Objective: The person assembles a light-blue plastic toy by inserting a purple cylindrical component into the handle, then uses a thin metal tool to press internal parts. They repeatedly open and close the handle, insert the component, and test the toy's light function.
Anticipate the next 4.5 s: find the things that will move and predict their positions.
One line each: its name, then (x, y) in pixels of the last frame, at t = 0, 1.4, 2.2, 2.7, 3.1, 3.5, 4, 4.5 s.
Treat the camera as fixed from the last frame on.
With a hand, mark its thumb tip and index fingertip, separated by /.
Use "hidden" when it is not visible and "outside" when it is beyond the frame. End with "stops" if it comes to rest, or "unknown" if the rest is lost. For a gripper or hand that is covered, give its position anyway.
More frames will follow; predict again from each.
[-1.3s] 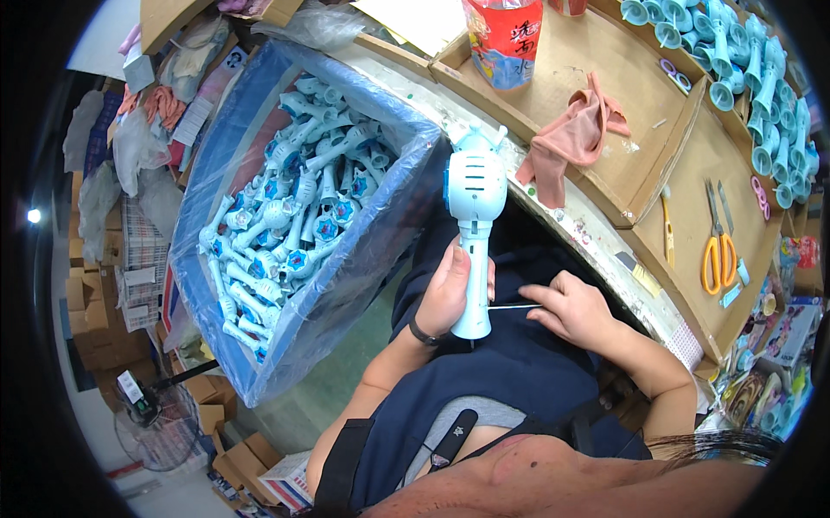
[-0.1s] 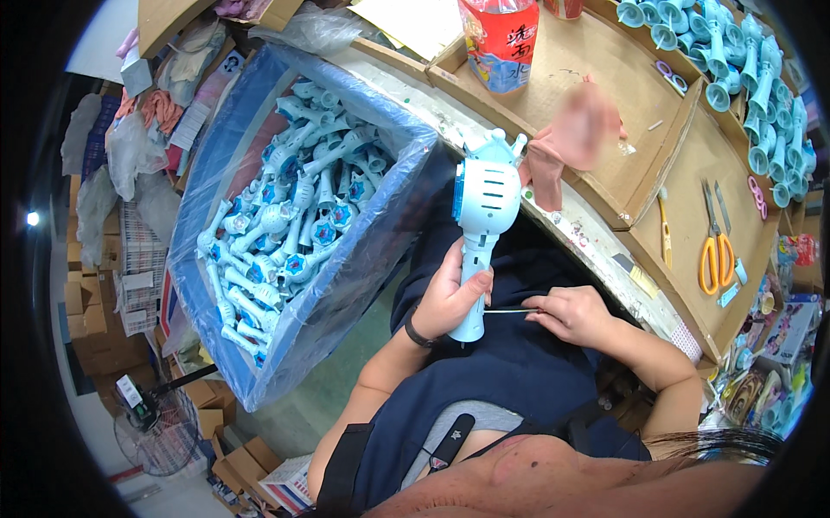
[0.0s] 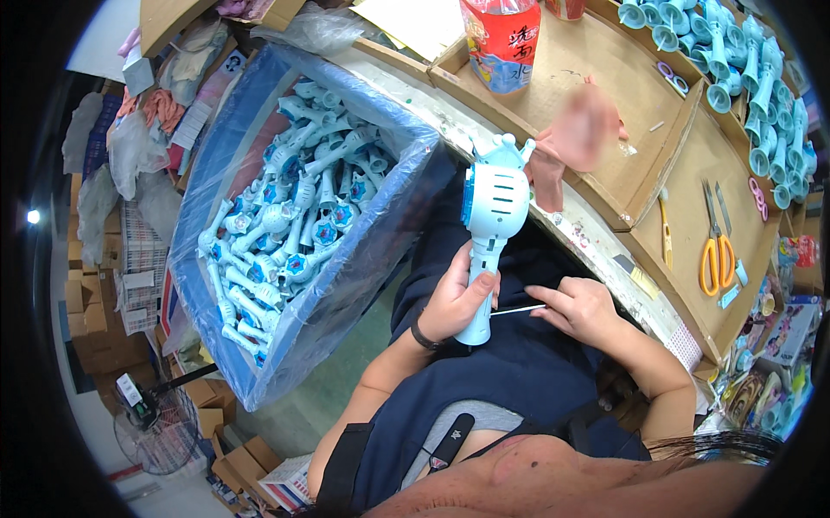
light-blue crowned toy wand: (490, 236) (443, 221) (434, 229) (472, 231) (495, 251) (500, 261) (490, 258) (494, 264)
thin metal screwdriver: (530, 308) (528, 312) (534, 299) (708, 241) (685, 237) stops
purple cylindrical battery: hidden hidden hidden (482, 286) (501, 310) (505, 316) (507, 336) (526, 356)
left hand: (489, 274)/(489, 239) (466, 251)/(460, 212) (463, 256)/(474, 243) (449, 251)/(499, 252) (468, 278)/(523, 280) (483, 291)/(521, 286) (463, 273)/(521, 266) (474, 291)/(515, 259)
right hand: (539, 314)/(540, 293) (535, 324)/(544, 312) (523, 317)/(547, 299) (694, 243)/(704, 252) (592, 289)/(590, 274) (506, 323)/(517, 298) (509, 352)/(499, 327) (521, 353)/(515, 341)

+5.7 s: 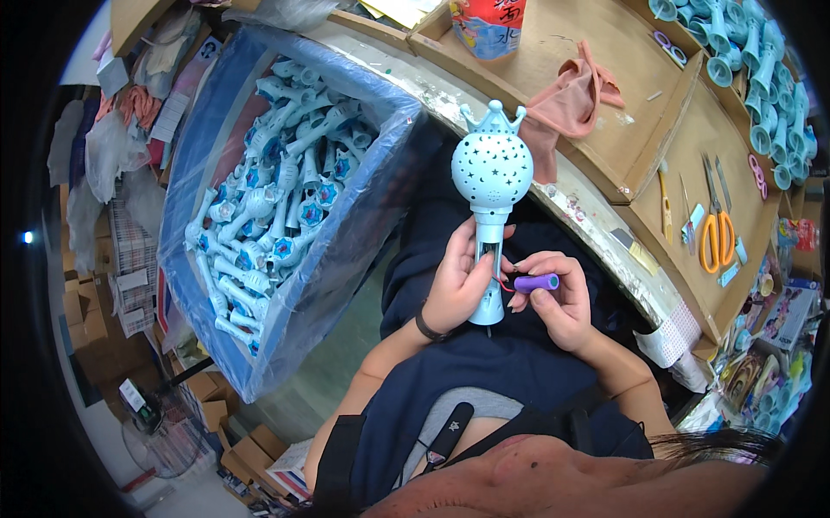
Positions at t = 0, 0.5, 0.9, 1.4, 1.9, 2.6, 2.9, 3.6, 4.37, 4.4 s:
purple cylindrical battery: (536, 282) (515, 270) (505, 268) (504, 271) (506, 273) (509, 291) (517, 296) (527, 288) (533, 263) (531, 264)
left hand: (491, 257)/(486, 213) (495, 250)/(497, 218) (496, 249)/(496, 217) (496, 243)/(496, 217) (496, 243)/(497, 219) (496, 242)/(500, 224) (497, 243)/(500, 220) (502, 243)/(498, 218) (497, 237)/(497, 219) (498, 237)/(498, 220)
right hand: (534, 292)/(538, 267) (516, 281)/(520, 248) (506, 273)/(506, 248) (504, 277)/(506, 260) (508, 280)/(507, 266) (515, 304)/(518, 292) (516, 305)/(520, 289) (525, 300)/(524, 286) (544, 282)/(534, 273) (541, 281)/(531, 273)

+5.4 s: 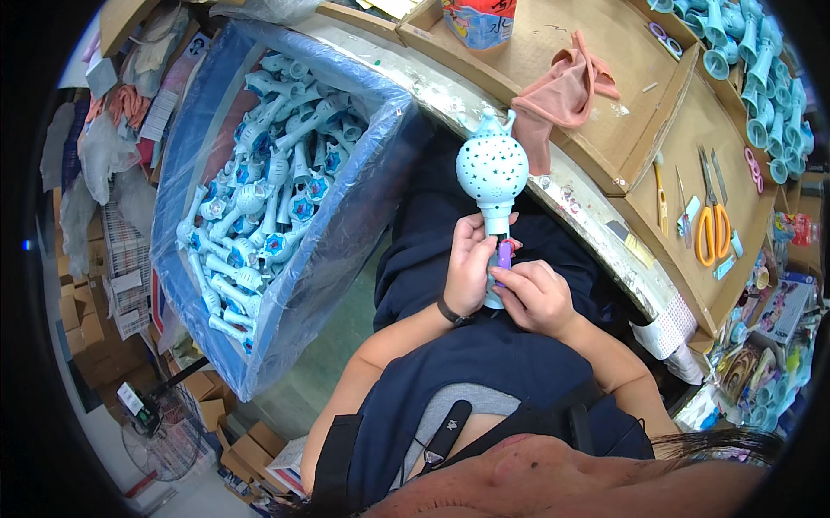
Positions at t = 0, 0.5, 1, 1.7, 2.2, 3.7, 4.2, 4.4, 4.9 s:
light-blue crowned toy wand: (494, 207) (506, 211) (503, 211) (505, 208) (505, 209) (467, 195) (467, 203) stops
purple cylindrical battery: (504, 256) (508, 255) (507, 254) (509, 258) (510, 257) (490, 255) (483, 259) stops
light-blue battery cover: (691, 208) (691, 208) (691, 208) (691, 208) (691, 208) (691, 208) (691, 211) (683, 221) (733, 217)
left hand: (491, 236)/(494, 215) (494, 243)/(498, 216) (499, 246)/(502, 217) (507, 253)/(502, 213) (509, 258)/(497, 211) (481, 232)/(474, 209) (481, 234)/(474, 214) stops
right hand: (502, 287)/(496, 271) (509, 288)/(499, 270) (512, 284)/(499, 275) (520, 253)/(525, 241) (521, 247)/(524, 240) (500, 273)/(494, 239) (689, 241)/(696, 224) (678, 238)/(687, 210) (734, 227)/(738, 212)

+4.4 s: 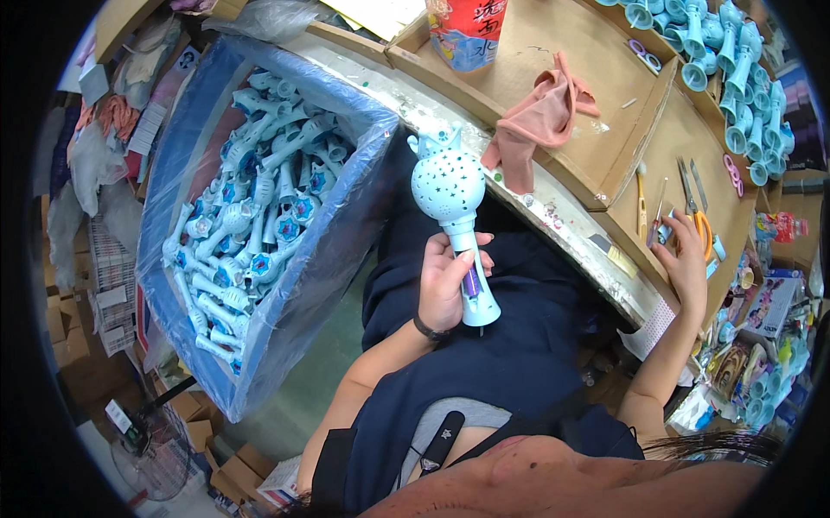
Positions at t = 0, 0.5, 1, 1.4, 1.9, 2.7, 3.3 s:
light-blue crowned toy wand: (456, 224) (458, 224) (464, 222) (476, 228) (482, 229) (470, 225) (476, 229)
thin metal screwdriver: (658, 215) (658, 215) (656, 212) (654, 213) (650, 222) (594, 289) (514, 265)
purple cylindrical battery: (471, 281) (474, 280) (480, 274) (486, 283) (488, 277) (482, 273) (487, 269)
light-blue battery cover: (664, 231) (713, 223) (678, 210) stops
left hand: (468, 252)/(462, 235) (470, 255)/(464, 235) (476, 252)/(470, 231) (489, 268)/(476, 232) (493, 279)/(483, 231) (488, 273)/(472, 228) (492, 274)/(467, 230)
right hand: (660, 247)/(668, 220) (715, 232)/(718, 217) (651, 229)/(660, 219) (643, 229)/(651, 225) (652, 230)/(656, 223) (572, 283)/(574, 270) (498, 262)/(503, 255)

